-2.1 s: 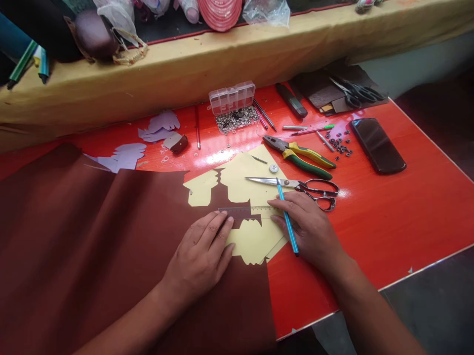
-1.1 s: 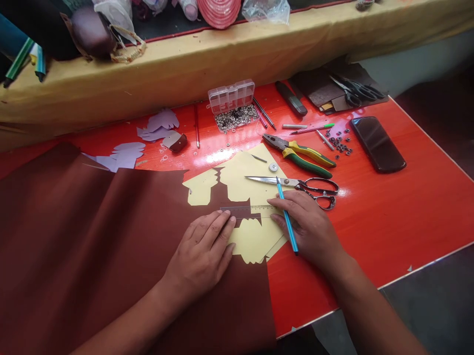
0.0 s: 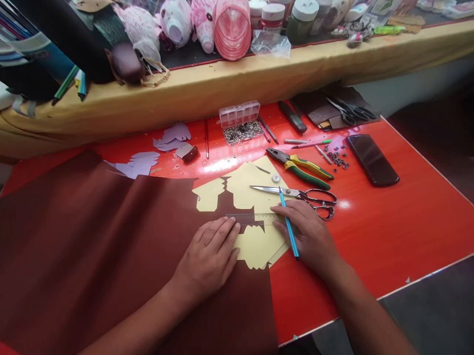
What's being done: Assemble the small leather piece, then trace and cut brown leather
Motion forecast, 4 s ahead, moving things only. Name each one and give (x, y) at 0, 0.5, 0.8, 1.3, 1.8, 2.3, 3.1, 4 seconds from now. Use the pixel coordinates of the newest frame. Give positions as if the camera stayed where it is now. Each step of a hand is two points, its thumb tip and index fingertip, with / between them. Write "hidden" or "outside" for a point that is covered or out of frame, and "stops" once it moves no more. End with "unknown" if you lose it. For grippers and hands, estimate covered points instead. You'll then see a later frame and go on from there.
blue pen: (289, 224) (289, 226) (290, 227) (289, 223) (255, 203) (253, 203) (252, 203) (273, 205)
clear plastic ruler: (253, 218) (253, 220) (253, 219) (247, 221) (238, 220) (238, 221) (238, 220) (245, 220)
right hand: (277, 220)/(271, 211) (278, 220)/(271, 212) (279, 220)/(272, 213) (265, 215)/(251, 222) (235, 194)/(235, 214) (235, 193)/(234, 211) (232, 195)/(232, 214) (252, 197)/(255, 216)

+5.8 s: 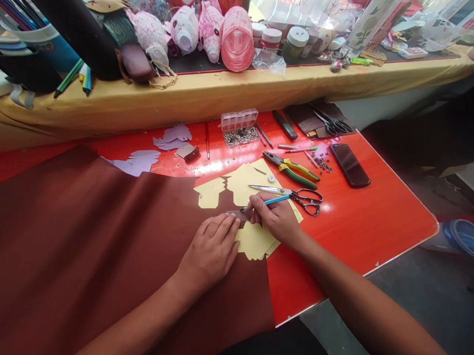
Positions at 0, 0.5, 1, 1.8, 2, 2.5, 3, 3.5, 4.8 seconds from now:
blue pen: (267, 202) (274, 202) (262, 202) (275, 201) (279, 201) (268, 205) (275, 199) (297, 207) (281, 235)
clear plastic ruler: (244, 215) (246, 215) (242, 216) (247, 215) (248, 215) (246, 216) (246, 216) (252, 221) (248, 218)
left hand: (237, 239)/(240, 220) (238, 239)/(241, 220) (237, 239)/(240, 220) (237, 239)/(241, 220) (237, 239)/(241, 220) (237, 239)/(241, 221) (236, 239)/(241, 222) (233, 240)/(242, 228) (228, 221)/(227, 217)
right hand: (250, 194)/(248, 212) (258, 193)/(256, 210) (245, 195)/(245, 212) (258, 194)/(258, 211) (262, 194)/(261, 211) (252, 198)/(250, 214) (259, 189)/(254, 205) (285, 193)/(275, 208) (269, 229)/(263, 221)

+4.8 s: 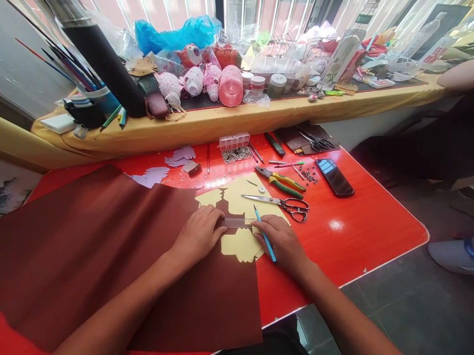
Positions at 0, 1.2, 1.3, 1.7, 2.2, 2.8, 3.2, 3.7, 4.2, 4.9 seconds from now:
blue pen: (265, 236) (284, 235) (283, 234) (256, 224) (234, 180) (232, 174) stops
clear plastic ruler: (239, 223) (246, 238) (242, 236) (194, 235) (197, 229) (204, 231) (195, 231) (155, 182) (161, 185) (172, 184)
left hand: (223, 226)/(221, 222) (220, 245)/(220, 245) (211, 242)/(211, 241) (158, 217)/(162, 213) (163, 214)/(169, 213) (175, 214)/(179, 215) (162, 214)/(167, 213) (141, 191)/(139, 187) (147, 192)/(146, 190) (197, 207)/(198, 205)
right hand: (256, 231)/(251, 225) (272, 224)/(267, 223) (271, 224)/(266, 224) (246, 220)/(240, 219) (238, 177)/(234, 176) (240, 173)/(239, 174) (252, 180)/(251, 180) (283, 206)/(280, 205) (295, 211)/(288, 206) (300, 213)/(290, 206)

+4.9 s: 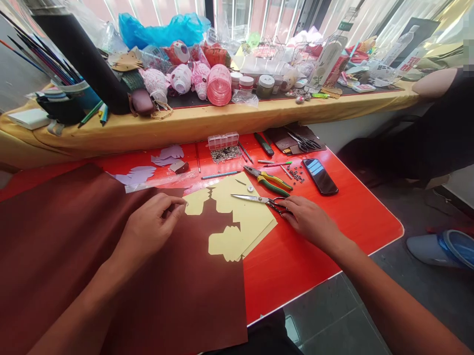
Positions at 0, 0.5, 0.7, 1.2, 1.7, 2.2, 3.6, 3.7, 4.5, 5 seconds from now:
silver scissors with dark handles: (267, 201) (268, 202) (269, 203) (269, 215) (261, 238) (246, 269) (231, 267) (232, 267) (228, 267) (228, 270)
large brown leather sheet: (115, 251) (115, 251) (115, 251) (106, 264) (104, 261) (103, 257) (92, 266) (94, 264) stops
left hand: (182, 207)/(184, 205) (197, 235)/(197, 229) (202, 289)/(206, 270) (201, 276)/(201, 280) (201, 203)/(206, 198) (216, 207)/(211, 207) (198, 247)/(204, 246) (198, 248)/(205, 245) (196, 250)/(206, 245) (194, 253)/(207, 250)
right hand: (286, 211)/(277, 204) (283, 216)/(275, 210) (281, 220)/(275, 210) (271, 225)/(269, 213) (272, 258)/(262, 235) (261, 299)/(247, 269) (234, 297)/(228, 264) (235, 297)/(228, 265) (230, 296)/(225, 265) (229, 302)/(225, 268)

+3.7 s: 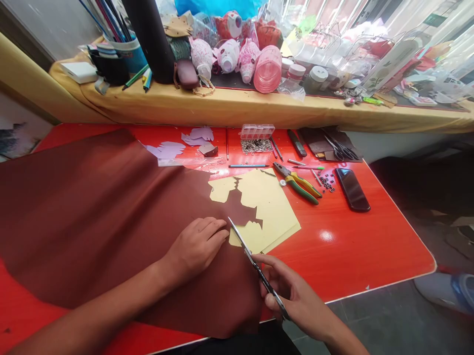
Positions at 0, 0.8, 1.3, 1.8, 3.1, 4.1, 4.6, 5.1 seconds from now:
silver scissors with dark handles: (254, 262) (251, 262) (251, 265) (249, 263) (247, 261) (242, 261) (237, 260) (233, 255)
large brown leather sheet: (124, 229) (127, 224) (126, 224) (128, 221) (133, 220) (131, 217) (129, 216) (123, 218)
right hand: (262, 295)/(250, 259) (257, 293)/(247, 259) (257, 298)/(246, 262) (255, 300)/(244, 261) (249, 292)/(244, 259) (236, 289)/(237, 258) (229, 283)/(233, 259) (222, 277)/(230, 254)

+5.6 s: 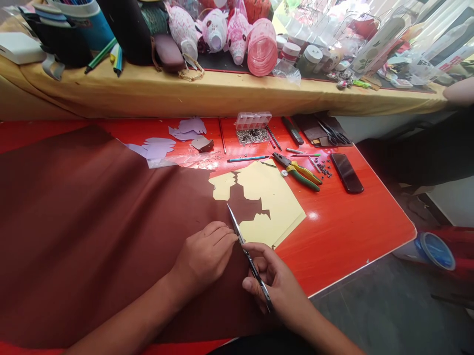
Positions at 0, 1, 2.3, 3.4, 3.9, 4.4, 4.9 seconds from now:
silver scissors with dark handles: (247, 253) (245, 245) (280, 221) (288, 221) (287, 224) (276, 210) (260, 196)
large brown leather sheet: (120, 238) (117, 240) (66, 172) (60, 195) stops
small brown leather cutout: hidden (246, 204) (246, 204) (250, 207) (249, 207) (248, 234) (236, 203)
left hand: (227, 240)/(238, 240) (227, 237)/(238, 236) (53, 113)/(47, 104) (244, 202)/(246, 197) (253, 203)/(242, 206) (252, 229)/(244, 230) (231, 212)/(231, 197)
right hand: (241, 277)/(242, 250) (244, 262)/(241, 240) (285, 236)/(273, 220) (293, 238)/(280, 219) (292, 239)/(275, 230) (271, 224)/(262, 218) (257, 203)/(258, 210)

